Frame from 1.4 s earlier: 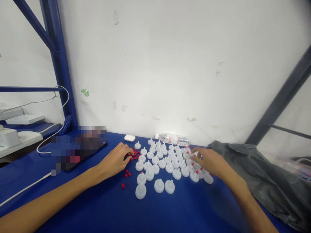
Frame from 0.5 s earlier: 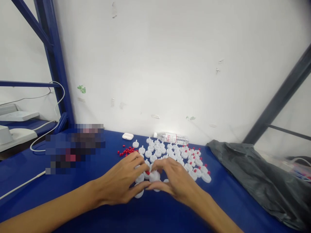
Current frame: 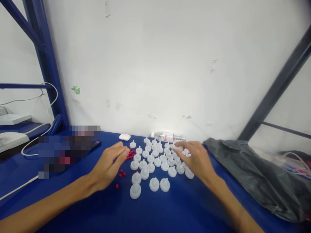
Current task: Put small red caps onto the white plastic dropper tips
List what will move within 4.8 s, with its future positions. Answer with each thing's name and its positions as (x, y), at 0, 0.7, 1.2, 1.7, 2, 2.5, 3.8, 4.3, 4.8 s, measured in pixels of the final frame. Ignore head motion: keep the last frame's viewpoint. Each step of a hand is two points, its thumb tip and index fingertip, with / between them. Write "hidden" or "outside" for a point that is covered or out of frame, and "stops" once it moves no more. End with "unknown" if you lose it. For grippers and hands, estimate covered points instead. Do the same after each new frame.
white plastic dropper tip: hidden (185, 151) (151, 177) (166, 160) (182, 149) hidden hidden hidden hidden
white plastic dropper tip: hidden hidden hidden hidden hidden (181, 150) (147, 166) (177, 143) (185, 150)
left hand: (129, 150)/(121, 165) (127, 149)/(127, 155) (145, 178)/(147, 177) (133, 159)/(129, 172) (126, 147)/(124, 154) (126, 148)/(126, 153) (142, 165)/(138, 173) (127, 144)/(119, 157) (122, 148)/(123, 151)
right hand: (174, 149)/(174, 149) (182, 147)/(181, 149) (144, 180)/(148, 176) (160, 161)/(162, 157) (180, 145)/(180, 147) (179, 144)/(179, 152) (142, 174)/(139, 161) (172, 143)/(173, 140) (181, 149)/(185, 154)

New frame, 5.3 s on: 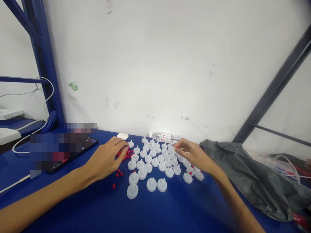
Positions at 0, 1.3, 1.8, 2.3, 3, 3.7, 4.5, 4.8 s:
white plastic dropper tip: (132, 192) (132, 192) (132, 192) (132, 192) (132, 192) (132, 192) (125, 179) (128, 190)
white plastic dropper tip: (179, 149) (185, 158) hidden hidden hidden hidden hidden hidden
white plastic dropper tip: (188, 177) (188, 177) (185, 175) (151, 187) (145, 171) (170, 157) (182, 183) (178, 183)
left hand: (126, 148)/(128, 150) (120, 150)/(121, 156) (126, 150)/(127, 156) (146, 191)/(148, 189) (141, 169)/(140, 173) (121, 140)/(111, 158) (131, 159)/(122, 173) (138, 171)/(132, 182)
right hand: (174, 147)/(175, 149) (181, 161)/(182, 160) (180, 176)/(185, 182) (142, 197)/(144, 196) (138, 181)/(135, 166) (160, 156)/(159, 150) (178, 185)/(182, 182) (180, 159)/(184, 162)

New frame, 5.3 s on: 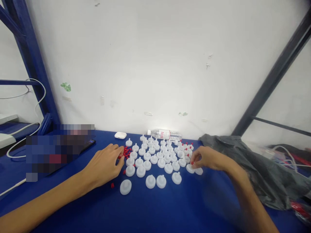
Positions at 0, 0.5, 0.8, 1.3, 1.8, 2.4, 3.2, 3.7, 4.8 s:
white plastic dropper tip: (191, 168) (174, 162) (153, 188) (159, 174) (189, 168) (190, 172) stops
white plastic dropper tip: hidden hidden hidden hidden hidden (192, 150) (151, 187) (149, 186) (191, 151)
small red cap: (192, 162) (170, 154) (144, 183) hidden hidden hidden hidden hidden hidden
left hand: (121, 155)/(120, 161) (127, 157)/(128, 166) (144, 188)/(141, 182) (126, 167)/(117, 186) (122, 154)/(121, 159) (122, 153)/(123, 159) (146, 195)/(148, 187) (135, 191)/(138, 196) (120, 152)/(119, 158)
right hand: (192, 169)/(194, 167) (165, 159)/(169, 157) (141, 197)/(151, 174) (148, 185)/(155, 174) (185, 167)/(187, 168) (187, 147)/(190, 149) (137, 214)/(140, 171) (134, 208)/(139, 177) (190, 148)/(188, 150)

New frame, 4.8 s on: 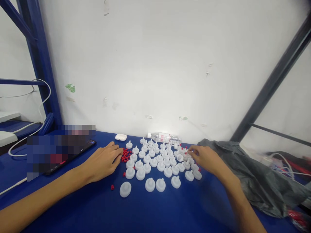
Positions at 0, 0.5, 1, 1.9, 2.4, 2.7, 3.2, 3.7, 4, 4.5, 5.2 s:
white plastic dropper tip: hidden (185, 148) (147, 187) (185, 154) hidden hidden hidden hidden hidden hidden hidden
white plastic dropper tip: hidden hidden hidden hidden (181, 150) (167, 151) (141, 177) (185, 142) (184, 147) hidden hidden
left hand: (120, 154)/(119, 160) (124, 152)/(124, 158) (140, 192)/(147, 188) (117, 148)/(117, 154) (119, 149)/(117, 154) (129, 154)/(129, 158) (136, 179)/(135, 184) (122, 148)/(117, 157) (120, 150)/(118, 156) (121, 151)/(119, 157) (118, 151)/(119, 156)
right hand: (189, 152)/(187, 154) (183, 144)/(183, 145) (133, 210)/(132, 163) (184, 152)/(182, 154) (183, 147)/(180, 150) (165, 152)/(160, 145) (131, 191)/(128, 164) (179, 140)/(178, 141) (183, 143)/(181, 144) (181, 147)/(179, 148) (180, 144)/(179, 144)

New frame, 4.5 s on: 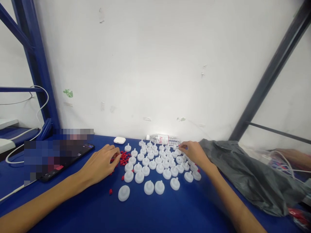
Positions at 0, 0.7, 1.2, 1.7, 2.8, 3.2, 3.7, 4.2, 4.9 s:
white plastic dropper tip: hidden (183, 148) (188, 141) (138, 177) hidden hidden hidden hidden hidden
white plastic dropper tip: hidden hidden hidden hidden hidden (188, 142) (142, 179) (141, 168) (191, 144)
left hand: (119, 154)/(118, 160) (117, 155)/(118, 159) (117, 153)/(118, 157) (133, 174)/(132, 183) (115, 155)/(119, 157) (120, 153)/(120, 157) (136, 179)/(133, 187) (138, 166)/(131, 183) (120, 150)/(122, 153)
right hand: (180, 148)/(178, 149) (179, 145)/(178, 145) (180, 139)/(180, 137) (134, 182)/(122, 179) (186, 145)/(184, 146) (184, 140)/(181, 140) (129, 191)/(136, 179) (135, 171)/(133, 166) (189, 142)/(189, 143)

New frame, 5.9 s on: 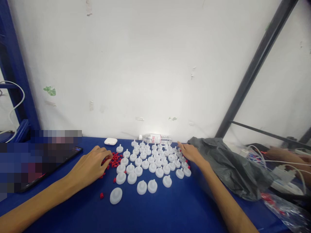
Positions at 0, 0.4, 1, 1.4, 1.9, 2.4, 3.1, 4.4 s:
white plastic dropper tip: (181, 150) (183, 142) (133, 175) (176, 139) (183, 149) (181, 150) hidden hidden
white plastic dropper tip: hidden hidden hidden hidden hidden hidden (165, 154) (133, 174)
left hand: (109, 157)/(110, 161) (109, 159)/(110, 162) (124, 173)/(127, 181) (111, 152)/(103, 166) (107, 155)/(110, 157) (108, 158)/(109, 162) (117, 160)/(119, 164) (125, 174)/(126, 180)
right hand: (178, 142)/(181, 148) (179, 140)/(175, 141) (125, 185)/(122, 169) (174, 139)/(171, 138) (179, 147)/(180, 144) (181, 140)/(180, 143) (161, 152)/(159, 154) (126, 184)/(126, 170)

